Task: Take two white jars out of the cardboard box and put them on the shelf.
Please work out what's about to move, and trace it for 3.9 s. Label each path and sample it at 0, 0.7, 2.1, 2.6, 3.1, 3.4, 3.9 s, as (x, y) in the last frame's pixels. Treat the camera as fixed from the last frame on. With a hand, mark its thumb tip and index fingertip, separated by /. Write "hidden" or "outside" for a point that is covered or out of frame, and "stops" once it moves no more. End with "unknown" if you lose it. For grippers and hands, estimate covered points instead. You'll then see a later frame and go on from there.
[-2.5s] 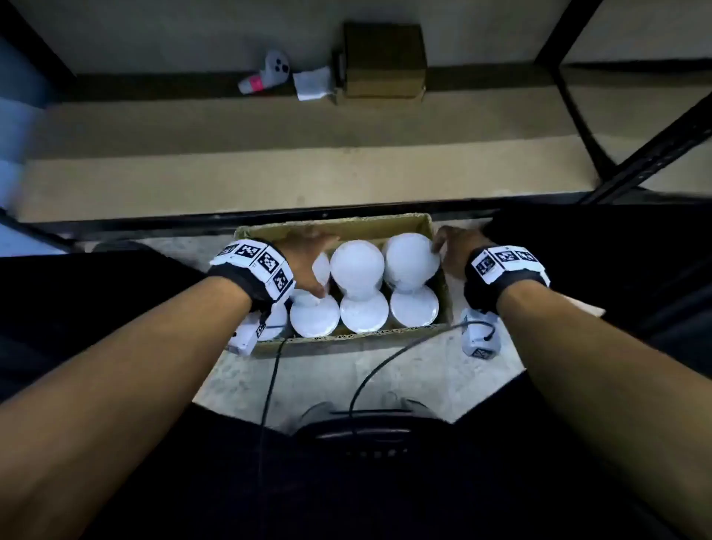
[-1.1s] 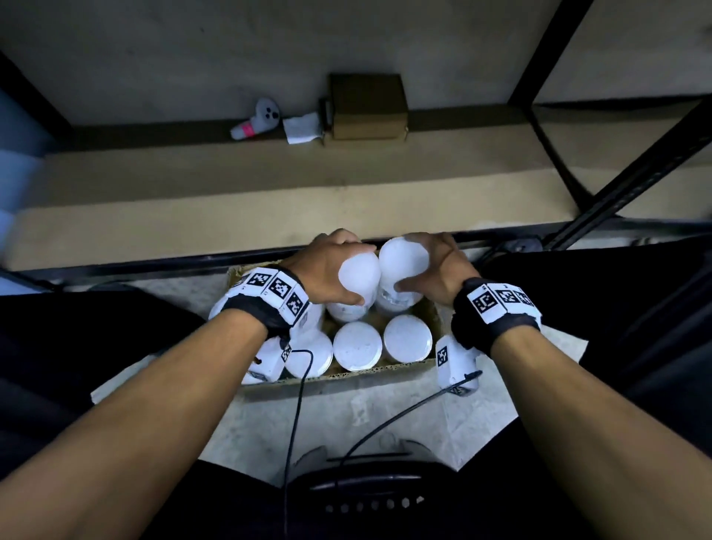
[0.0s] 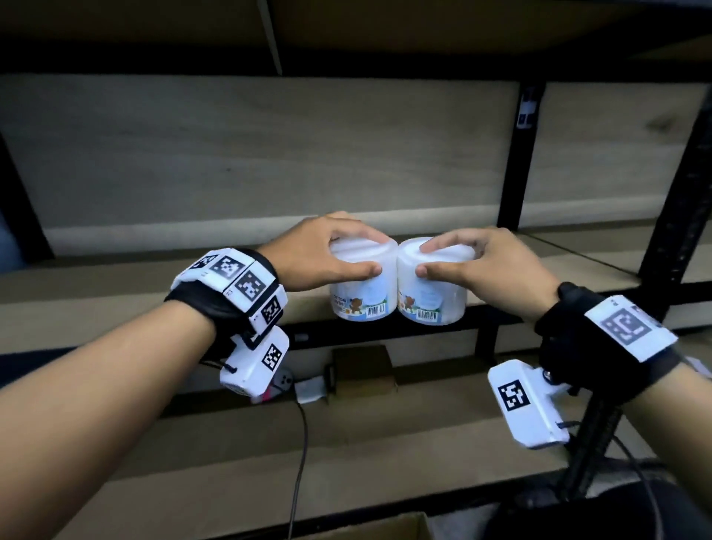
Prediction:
white jar with label: (364, 279) (368, 279) (381, 261) (383, 248) (382, 243) stops
white jar with label: (432, 282) (428, 276) (431, 259) (425, 245) (421, 240) stops
left hand: (380, 269)/(391, 241) (381, 270)/(391, 249) (391, 246)/(398, 237) (389, 234)/(396, 227) (387, 230)/(395, 223) (390, 242)/(394, 221) (395, 272)/(397, 247)
right hand: (420, 271)/(423, 254) (413, 260)/(425, 254) (439, 243)/(419, 240) (431, 233)/(417, 230) (430, 227)/(414, 224) (418, 229)/(411, 222) (425, 265)/(425, 242)

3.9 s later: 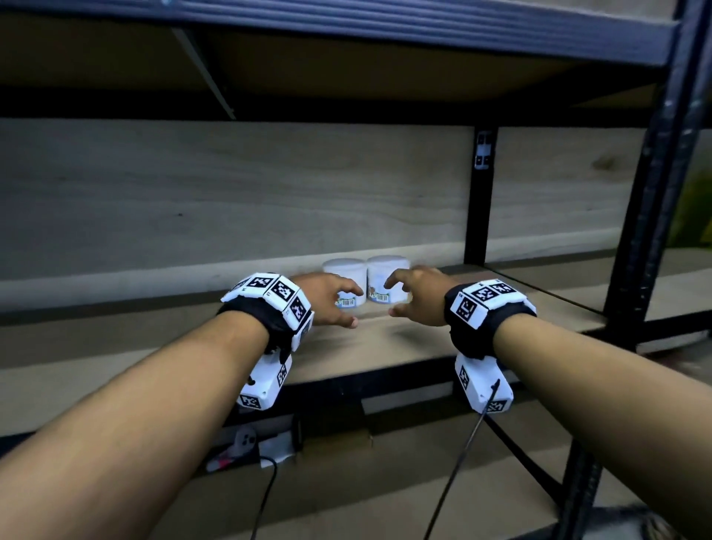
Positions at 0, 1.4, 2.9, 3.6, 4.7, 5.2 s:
white jar with label: hidden outside outside outside (217, 354) (216, 355)
white jar with label: hidden outside outside (280, 530) (287, 349) (287, 350)
left hand: (356, 323)/(358, 294) outside outside outside/(231, 459) (220, 344)/(248, 314) (229, 337)/(238, 317)
right hand: (388, 313)/(388, 287) outside outside outside/(271, 472) (282, 337)/(278, 316) (285, 337)/(275, 318)

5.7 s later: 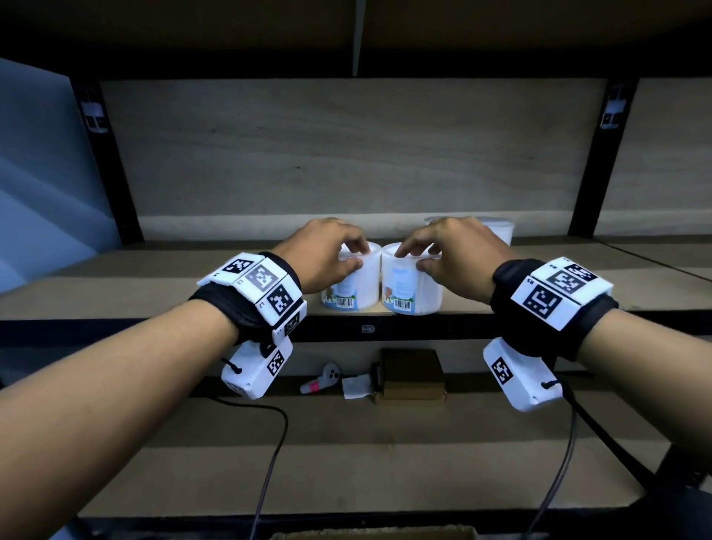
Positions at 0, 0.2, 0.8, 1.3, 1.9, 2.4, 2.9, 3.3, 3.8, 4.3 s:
white jar with label: (352, 277) (351, 273) (354, 254) (356, 246) (362, 241) stops
white jar with label: (412, 279) (408, 274) (401, 254) (398, 246) (402, 241) stops
left hand: (361, 259)/(366, 252) (356, 258)/(363, 251) (357, 240)/(362, 233) (359, 230)/(364, 224) (363, 227)/(370, 222) (375, 256)/(381, 230) (391, 307)/(391, 302) (401, 411)/(405, 401) (409, 520)/(415, 496) outside
right hand: (422, 261)/(398, 255) (420, 259)/(396, 252) (409, 242)/(395, 232) (405, 234)/(394, 226) (412, 228)/(398, 221) (429, 249)/(415, 228) (452, 296)/(440, 284) (465, 400)/(457, 392) (454, 521)/(443, 496) outside

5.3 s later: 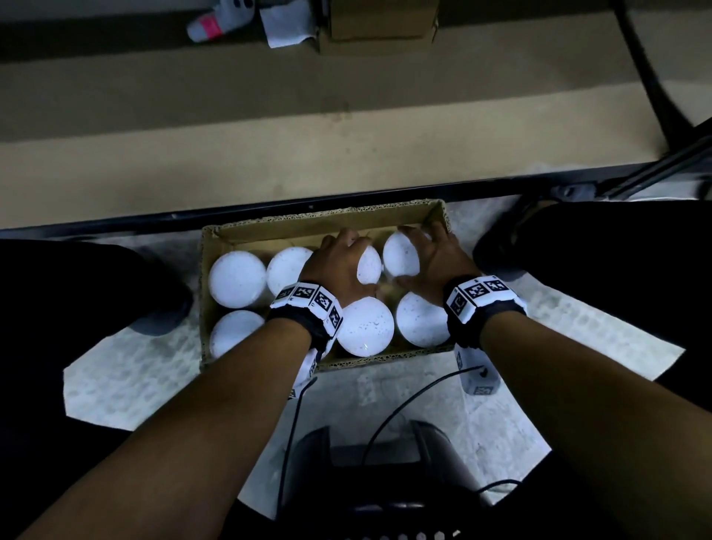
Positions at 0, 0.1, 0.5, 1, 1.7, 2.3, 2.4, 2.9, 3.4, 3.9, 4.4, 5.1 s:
white jar with label: (365, 265) (364, 264) (363, 261) (343, 256) hidden hidden hidden hidden hidden hidden hidden hidden
white jar with label: (403, 255) (402, 255) (406, 250) (414, 233) hidden hidden hidden hidden hidden hidden hidden hidden
left hand: (377, 291)/(368, 248) (377, 290)/(369, 248) (380, 282)/(369, 228) (360, 269)/(371, 197) unknown
right hand: (393, 278)/(406, 224) (392, 278)/(405, 224) (398, 268)/(416, 216) (400, 245)/(416, 168) unknown

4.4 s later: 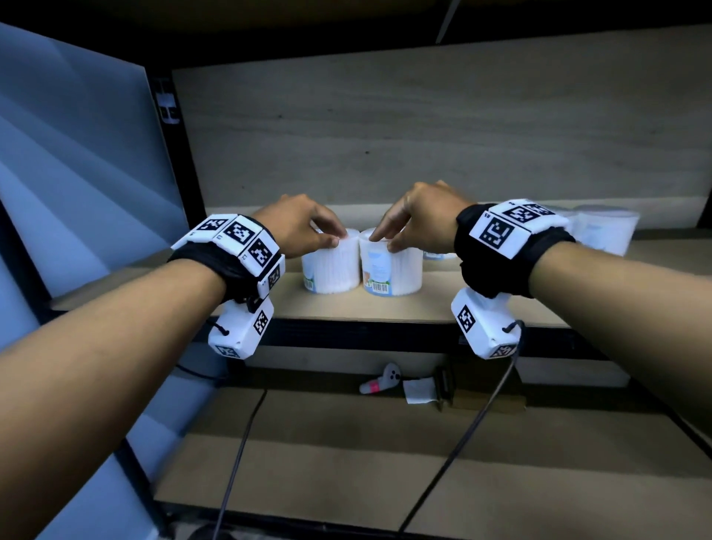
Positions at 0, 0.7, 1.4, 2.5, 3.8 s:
white jar with label: (332, 263) (336, 242) (343, 236) (343, 226) (343, 226)
white jar with label: (392, 263) (386, 240) (388, 236) (392, 224) (392, 224)
left hand: (336, 239)/(345, 234) (340, 224)/(347, 218) (346, 219)/(353, 214) (451, 295)/(456, 290) outside
right hand: (390, 245)/(375, 237) (384, 226)/(374, 219) (387, 217)/(378, 214) (503, 294)/(486, 262) outside

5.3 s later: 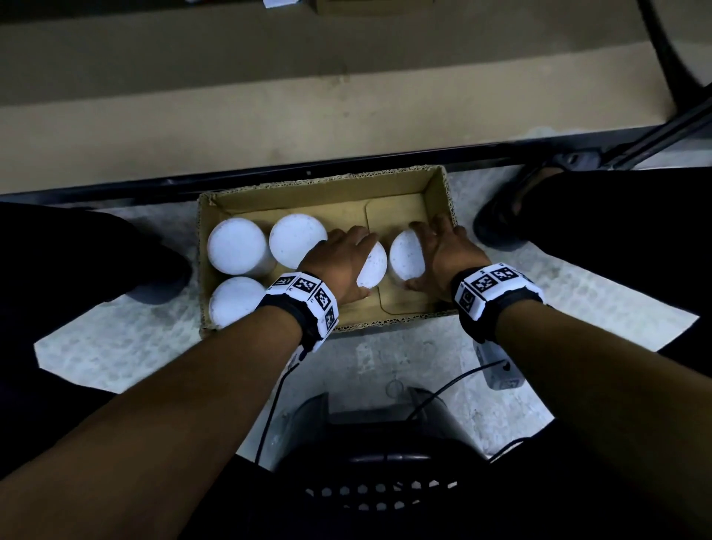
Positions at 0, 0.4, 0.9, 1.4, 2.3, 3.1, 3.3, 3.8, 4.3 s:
white jar with label: (369, 265) (368, 258) (368, 225) outside hidden hidden hidden hidden hidden
white jar with label: (408, 256) (407, 249) (429, 210) outside hidden hidden hidden hidden hidden
left hand: (367, 294)/(372, 236) (362, 291)/(380, 230) (363, 264)/(398, 194) outside unknown
right hand: (410, 287)/(416, 226) (408, 279)/(413, 214) (426, 245)/(430, 159) outside unknown

